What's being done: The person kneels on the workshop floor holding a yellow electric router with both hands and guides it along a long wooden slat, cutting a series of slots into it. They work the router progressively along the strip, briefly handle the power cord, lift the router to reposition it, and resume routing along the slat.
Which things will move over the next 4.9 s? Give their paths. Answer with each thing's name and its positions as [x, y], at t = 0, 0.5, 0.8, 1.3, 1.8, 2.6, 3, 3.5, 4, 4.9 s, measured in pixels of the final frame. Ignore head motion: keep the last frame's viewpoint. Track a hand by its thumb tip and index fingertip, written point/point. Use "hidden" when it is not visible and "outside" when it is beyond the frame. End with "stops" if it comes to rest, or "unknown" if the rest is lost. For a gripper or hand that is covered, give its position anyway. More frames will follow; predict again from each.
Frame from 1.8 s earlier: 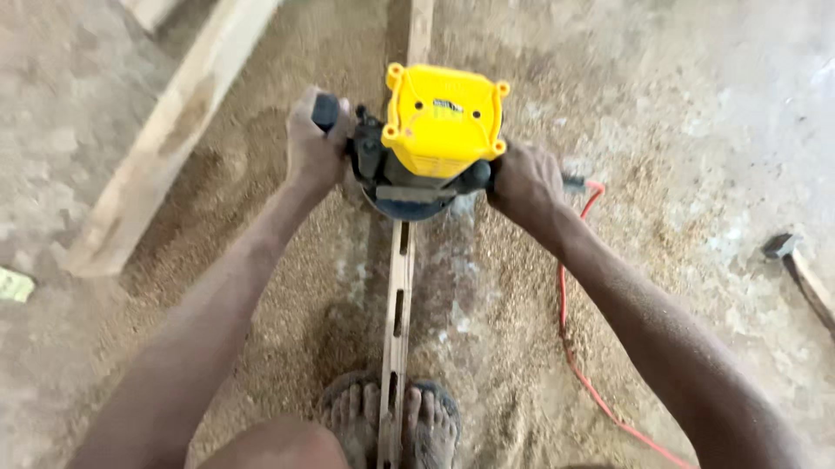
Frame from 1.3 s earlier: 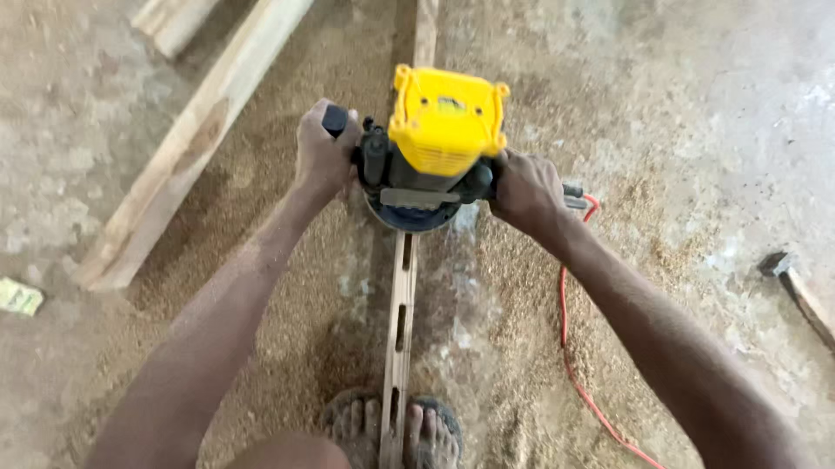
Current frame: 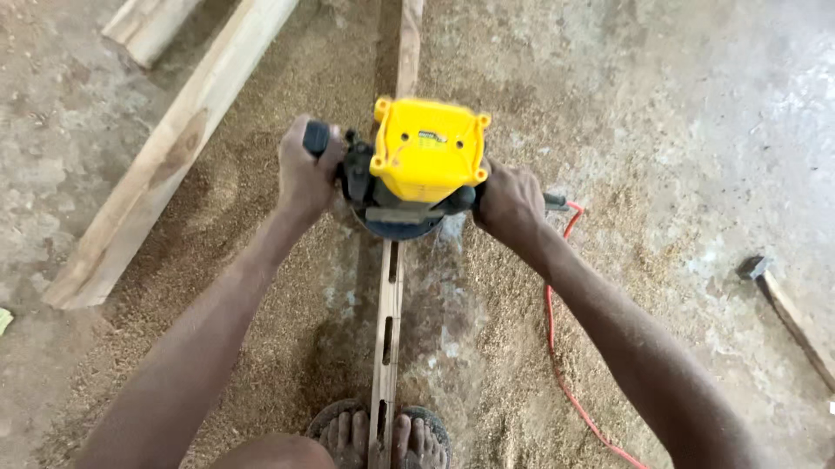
yellow and black electric router: [415, 169] [415, 164] [413, 138] [415, 142] [419, 139] [417, 117] [414, 122] [417, 114] [417, 110] [422, 135]
left hand: [338, 124]/[326, 132] [338, 123]/[327, 136] [335, 108]/[329, 124] [340, 110]/[329, 121] [340, 105]/[333, 120] [341, 93]/[332, 105] [345, 90]/[333, 107] [348, 83]/[333, 94] [347, 78]/[337, 92] [348, 88]/[337, 99]
right hand: [478, 179]/[478, 175] [474, 184]/[477, 174] [471, 169]/[479, 161] [470, 176]/[477, 156] [475, 164]/[478, 156] [468, 165]/[476, 145] [468, 166]/[478, 151] [463, 164]/[481, 146] [463, 157]/[478, 138] [475, 172]/[475, 144]

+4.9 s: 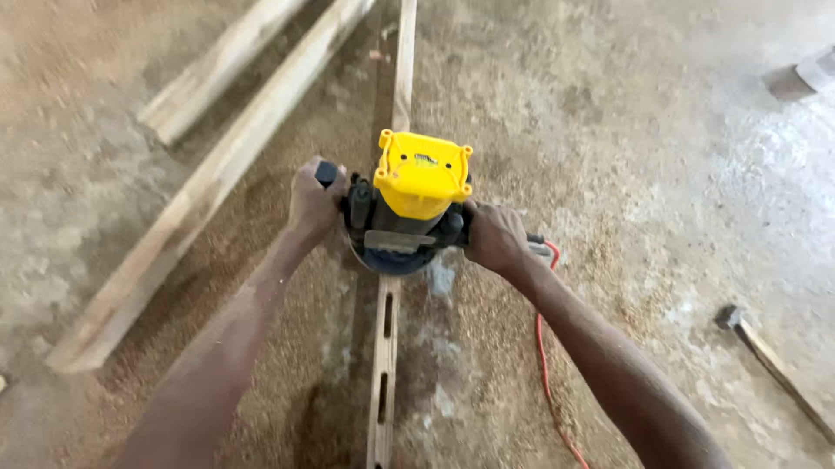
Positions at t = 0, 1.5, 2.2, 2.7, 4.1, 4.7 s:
yellow and black electric router: [411, 203] [412, 196] [411, 175] [412, 170] [413, 197] [406, 216]
left hand: [346, 165]/[336, 174] [350, 158]/[338, 168] [349, 149]/[338, 163] [350, 139]/[338, 149] [348, 160]/[338, 166] [354, 179]/[344, 185]
right hand: [460, 235]/[459, 210] [453, 226]/[458, 207] [447, 221]/[463, 203] [456, 212]/[464, 193] [461, 223]/[459, 199] [454, 236]/[457, 224]

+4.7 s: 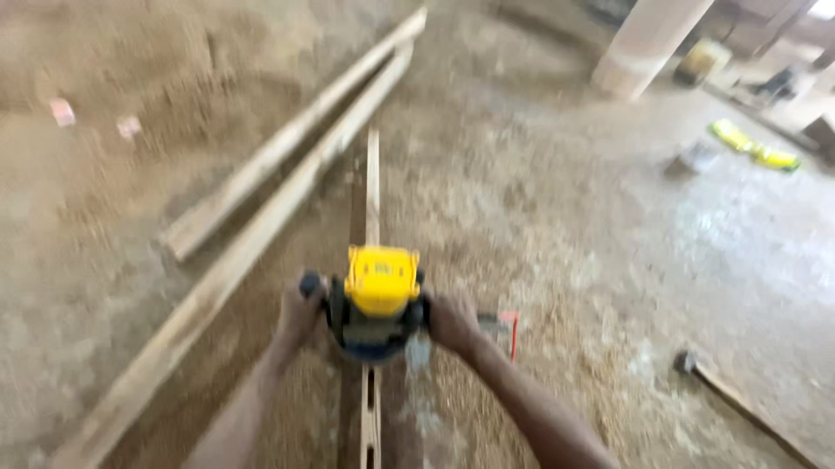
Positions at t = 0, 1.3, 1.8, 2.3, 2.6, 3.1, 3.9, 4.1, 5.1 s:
yellow and black electric router: [377, 300] [377, 285] [405, 262] [425, 324] [458, 318] [466, 299] [466, 297] [469, 302] [476, 310]
long slotted wooden slat: [370, 384] [370, 384] [370, 384] [370, 384] [370, 384] [370, 384] [370, 323] [370, 327] [369, 373]
left hand: [332, 273]/[325, 279] [327, 265]/[320, 270] [345, 234]/[335, 228] [395, 238]/[388, 258] [414, 242]/[411, 271] [366, 352]/[357, 318] [403, 363]/[352, 314] [391, 371]/[356, 326] [375, 351]/[354, 328]
right hand: [420, 313]/[422, 303] [427, 301]/[422, 275] [440, 289]/[439, 263] [462, 380]/[466, 361] [470, 383]/[458, 376] [470, 358]/[451, 356] [470, 354]/[451, 352] [474, 358]/[452, 357] [473, 371]/[454, 363]

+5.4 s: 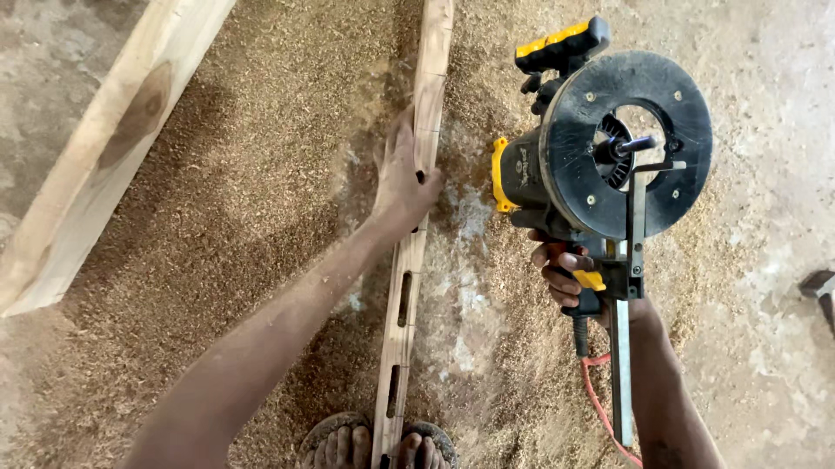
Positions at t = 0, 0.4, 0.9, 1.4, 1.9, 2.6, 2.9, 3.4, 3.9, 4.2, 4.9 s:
yellow and black electric router: [600, 167] [599, 164] [596, 159] [575, 204] [491, 230] [440, 225] [412, 239] [439, 231] [434, 225] [442, 226] [440, 235]
long slotted wooden slat: [412, 234] [411, 245] [395, 374] stops
left hand: [436, 174]/[403, 102] [420, 287]/[391, 218] [400, 211]/[399, 182] [512, 41]/[504, 99] [455, 84]/[451, 117] [342, 200]/[329, 183] [321, 223]/[311, 206] [332, 206]/[318, 223] [327, 199]/[315, 216] [333, 196]/[319, 208] [330, 213]/[317, 227]
right hand: [568, 260]/[535, 235] [568, 258]/[535, 234] [571, 248]/[544, 247] [548, 302]/[525, 299] [537, 292]/[531, 283] [526, 270]/[533, 235] [514, 260]/[520, 244] [507, 266]/[516, 239] [496, 261]/[520, 241] [501, 258]/[521, 236] [520, 261]/[517, 235]

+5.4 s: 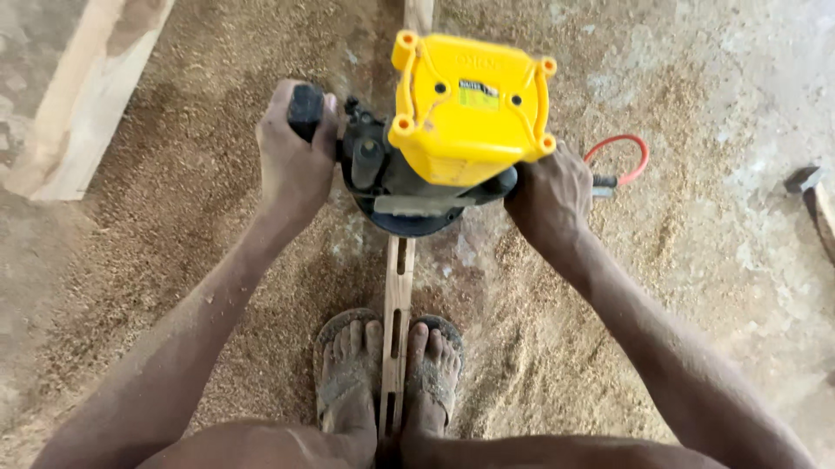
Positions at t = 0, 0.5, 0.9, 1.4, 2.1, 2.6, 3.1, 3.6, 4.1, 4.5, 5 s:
yellow and black electric router: [444, 135] [435, 175] [433, 179] [431, 106] [432, 116] [435, 102] [434, 105] [433, 115] [436, 110] [442, 86] [445, 88]
left hand: [332, 98]/[318, 110] [329, 118]/[316, 131] [329, 123]/[318, 133] [330, 73]/[320, 88] [328, 87]/[315, 100] [330, 82]/[319, 96] [330, 82]/[319, 95] [331, 83]/[318, 100] [331, 78]/[319, 95] [331, 70]/[320, 82] [335, 60]/[320, 78]
right hand: [523, 169]/[520, 159] [510, 188]/[521, 166] [505, 193]/[511, 169] [496, 145]/[513, 124] [510, 159]/[512, 129] [505, 159]/[512, 133] [505, 158]/[508, 128] [510, 160]/[512, 132] [506, 151]/[514, 127] [510, 150]/[516, 121] [513, 147]/[517, 122]

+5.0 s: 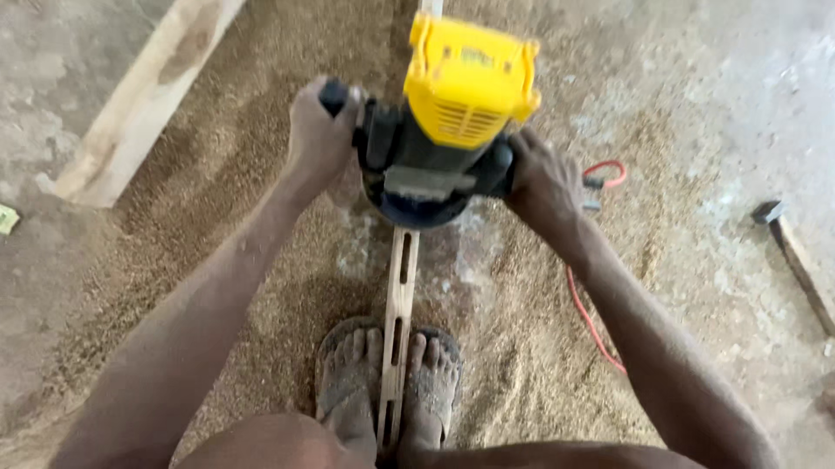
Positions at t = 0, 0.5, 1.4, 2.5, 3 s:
yellow and black electric router: [447, 122] [443, 139] [445, 155] [449, 115] [450, 110]

